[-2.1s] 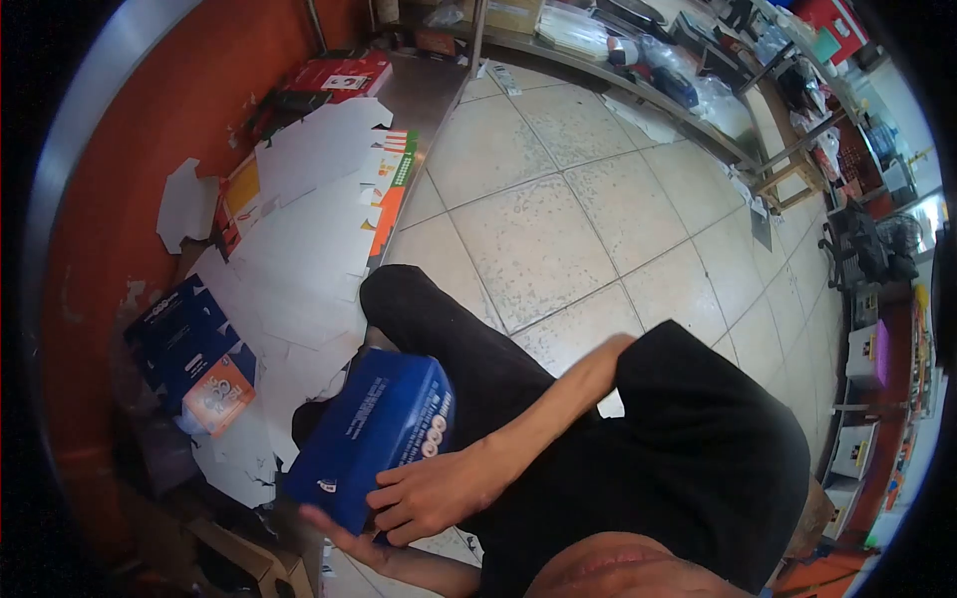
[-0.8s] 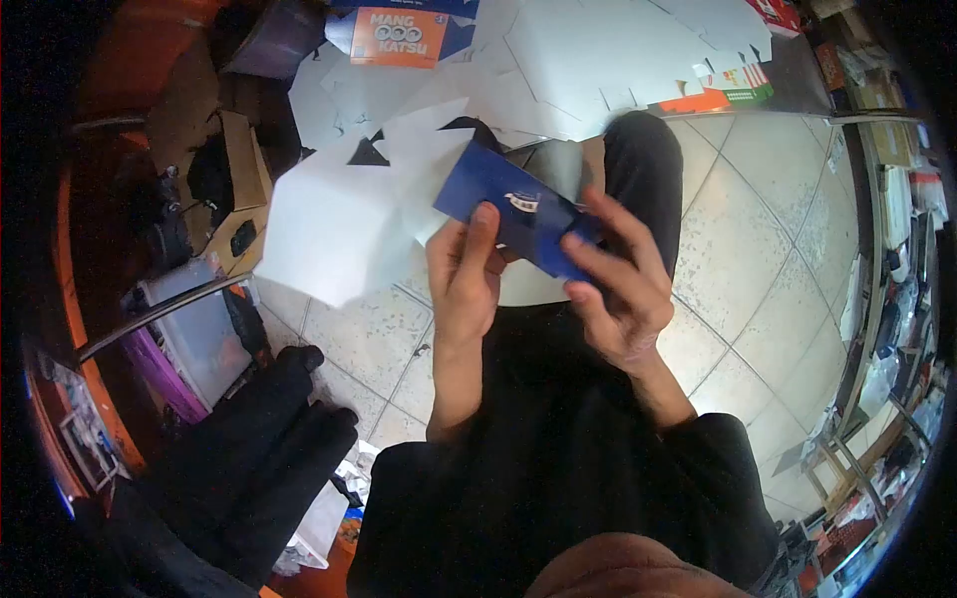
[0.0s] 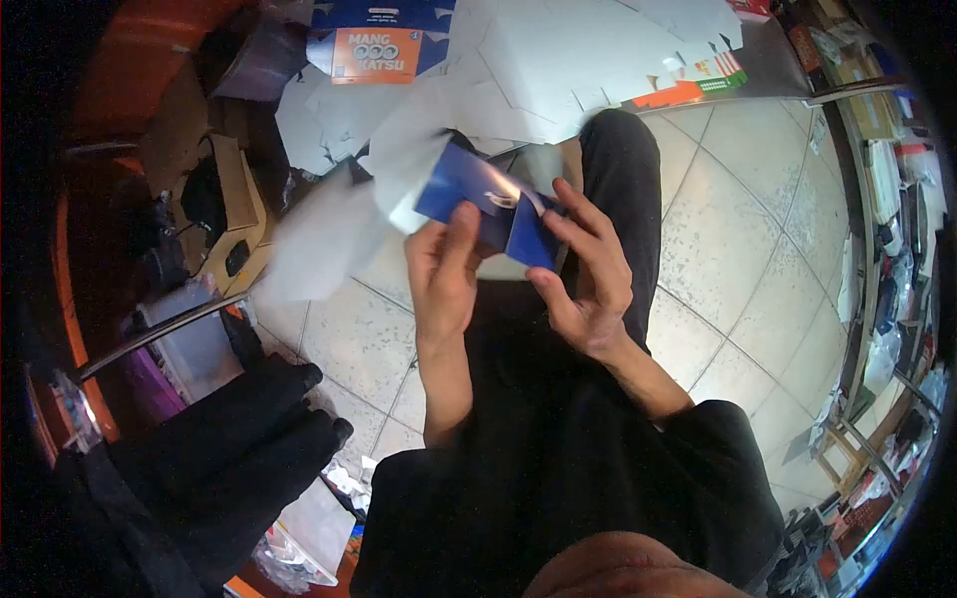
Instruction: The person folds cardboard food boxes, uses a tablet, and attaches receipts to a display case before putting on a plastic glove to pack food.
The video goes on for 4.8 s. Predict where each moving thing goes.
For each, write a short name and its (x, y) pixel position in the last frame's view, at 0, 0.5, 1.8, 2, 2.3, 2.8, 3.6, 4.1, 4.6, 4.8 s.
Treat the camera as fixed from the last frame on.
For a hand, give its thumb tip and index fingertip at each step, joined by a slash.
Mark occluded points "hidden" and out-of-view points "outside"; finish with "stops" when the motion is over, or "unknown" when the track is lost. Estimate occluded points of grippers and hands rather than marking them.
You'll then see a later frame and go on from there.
blue cardboard food box: (449, 197) (466, 191) (528, 189) hidden hidden hidden hidden hidden hidden hidden
blue cardboard food box: (380, 34) (380, 34) (380, 34) (380, 34) (380, 34) (391, 29) (434, 62) (434, 191) (420, 238) (417, 211)
left hand: (466, 210)/(489, 200) (454, 214)/(478, 203) (381, 226)/(364, 205) (348, 215)/(349, 203) (396, 163)/(389, 149) (306, 17)/(300, 12) (359, 170)/(376, 180) (381, 222)/(391, 197) (374, 237)/(396, 209) (424, 249)/(438, 226)
right hand: (523, 266)/(535, 233) (500, 262)/(504, 239) (571, 291)/(566, 233) (876, 257)/(915, 290) unknown

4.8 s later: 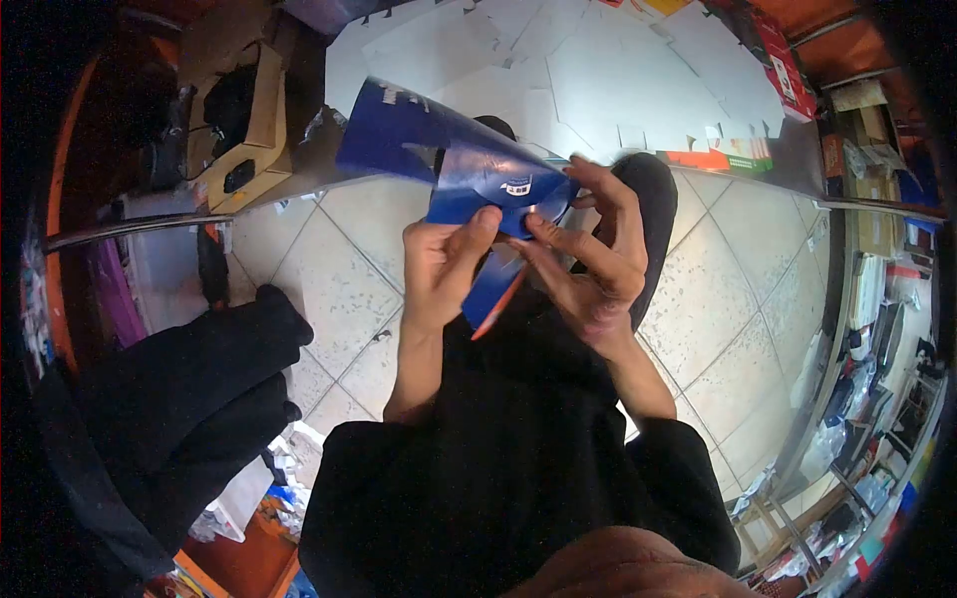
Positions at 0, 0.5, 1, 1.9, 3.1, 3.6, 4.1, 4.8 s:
blue cardboard food box: (478, 182) (550, 147) (588, 213) (556, 170) (493, 179) (374, 146) (505, 166) (491, 252)
left hand: (495, 218)/(510, 203) (456, 158)/(471, 90) (544, 241)/(560, 119) (508, 238)/(525, 196) (476, 199)/(487, 153) (399, 174)/(422, 159) (409, 135)/(448, 124) (452, 185)/(476, 178)
right hand: (516, 242)/(533, 208) (628, 163)/(656, 126) (643, 136)/(648, 139) (692, 135)/(675, 120) (575, 280)/(658, 214) (485, 282)/(537, 216) (468, 335)/(487, 284) (474, 376)/(455, 336)

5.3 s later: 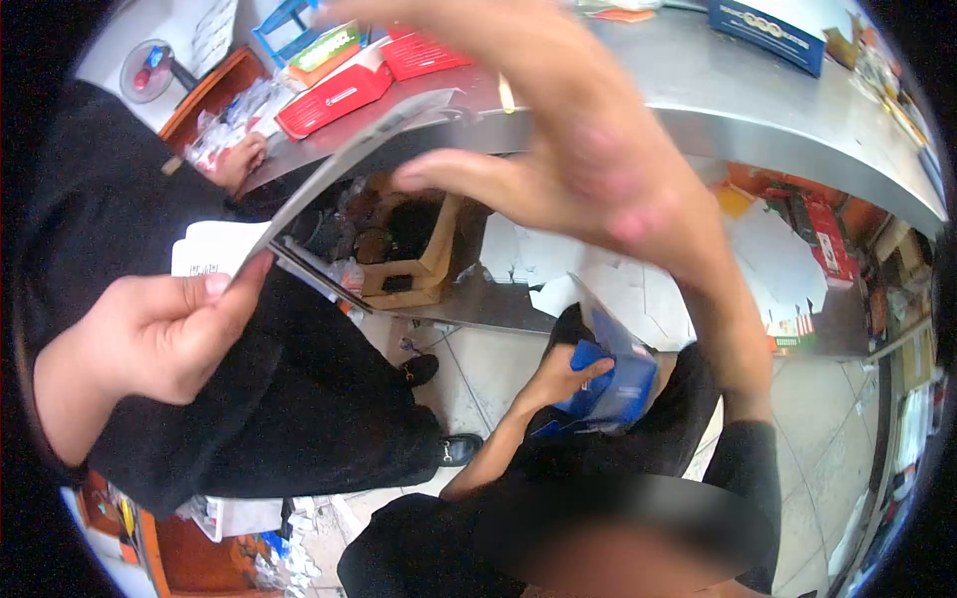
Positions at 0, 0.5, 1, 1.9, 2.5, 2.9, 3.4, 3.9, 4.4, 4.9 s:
blue cardboard food box: (613, 374) (672, 480) (690, 471) (619, 331) (612, 329) (629, 330) (643, 348) (631, 371) (602, 392) (625, 345)
left hand: (602, 364)/(600, 358) (203, 299)/(212, 287) (376, 316)/(404, 341) (609, 315)/(622, 314) (608, 327)/(622, 316) (617, 341)/(633, 337) (600, 362)/(623, 348) (601, 356)/(614, 331) (593, 362)/(603, 340) (567, 331)/(587, 329)
right hand: (434, 155)/(398, 39) outside (853, 115)/(818, 90) (609, 429)/(610, 383) (647, 407)/(660, 377) (633, 375)/(645, 362) (666, 353)/(680, 322) (655, 343)/(669, 334) (606, 394)/(614, 359) (638, 391)/(644, 354)

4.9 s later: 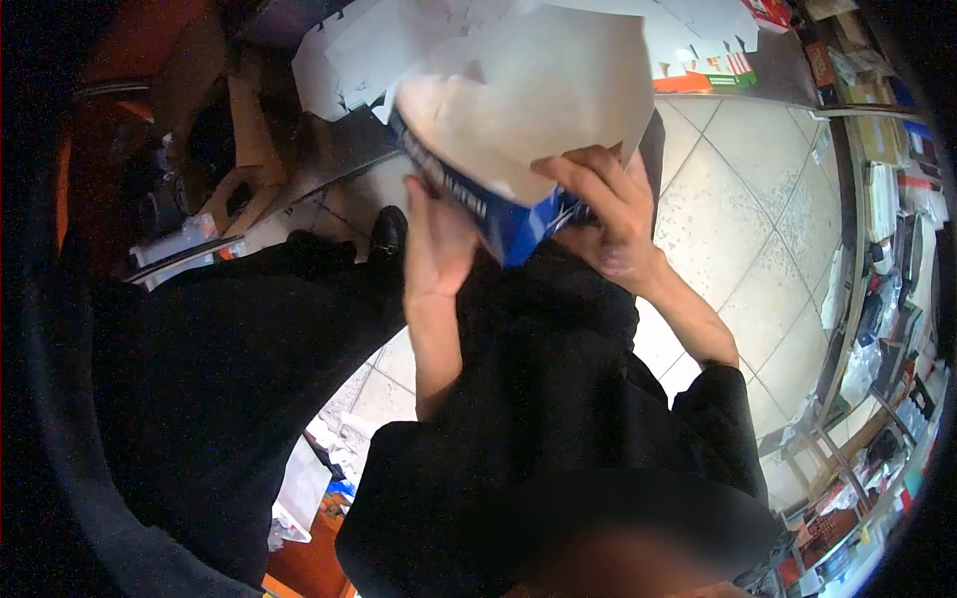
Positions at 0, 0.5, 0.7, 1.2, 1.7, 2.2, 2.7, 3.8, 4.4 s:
blue cardboard food box: (508, 149) (451, 117) (547, 164) (696, 161) hidden hidden hidden hidden hidden
red and green cardboard food box: (767, 13) (767, 13) (767, 13) (767, 13) (767, 13) hidden hidden outside (859, 75)
left hand: (405, 172)/(444, 142) (400, 173)/(415, 144) (418, 225)/(446, 195) (643, 250)/(655, 178) (557, 131)/(569, 167) (369, 94)/(370, 98) (406, 22)/(388, 9) outside outside
right hand: (557, 211)/(545, 161) (556, 223)/(598, 130) (650, 146)/(655, 115) (673, 317)/(758, 249) unknown

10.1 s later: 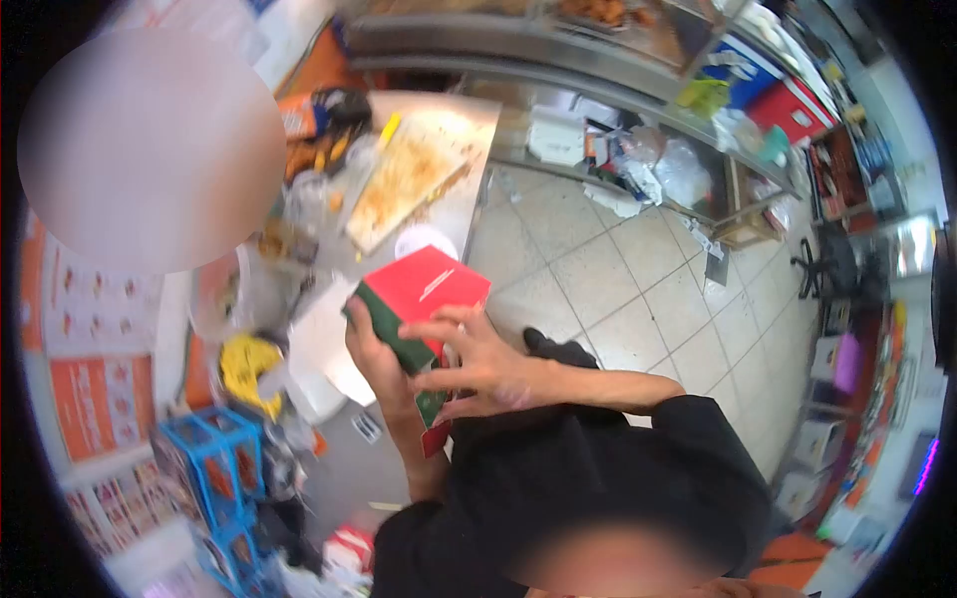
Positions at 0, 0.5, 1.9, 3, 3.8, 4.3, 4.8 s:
red and green cardboard food box: (419, 314) (421, 282) (505, 372) (366, 352) hidden hidden hidden
left hand: (346, 296)/(380, 279) (392, 274)/(414, 268) (510, 395)/(499, 350) (422, 330)/(436, 321) (377, 430)/(361, 439) (380, 437)/(371, 451) (376, 432)/(365, 445)
right hand: (445, 403)/(418, 376) (477, 323)/(470, 297) (478, 288)/(455, 244) (547, 264)/(549, 257) (495, 386)/(487, 381) (498, 382)/(492, 377) (501, 387)/(496, 379)

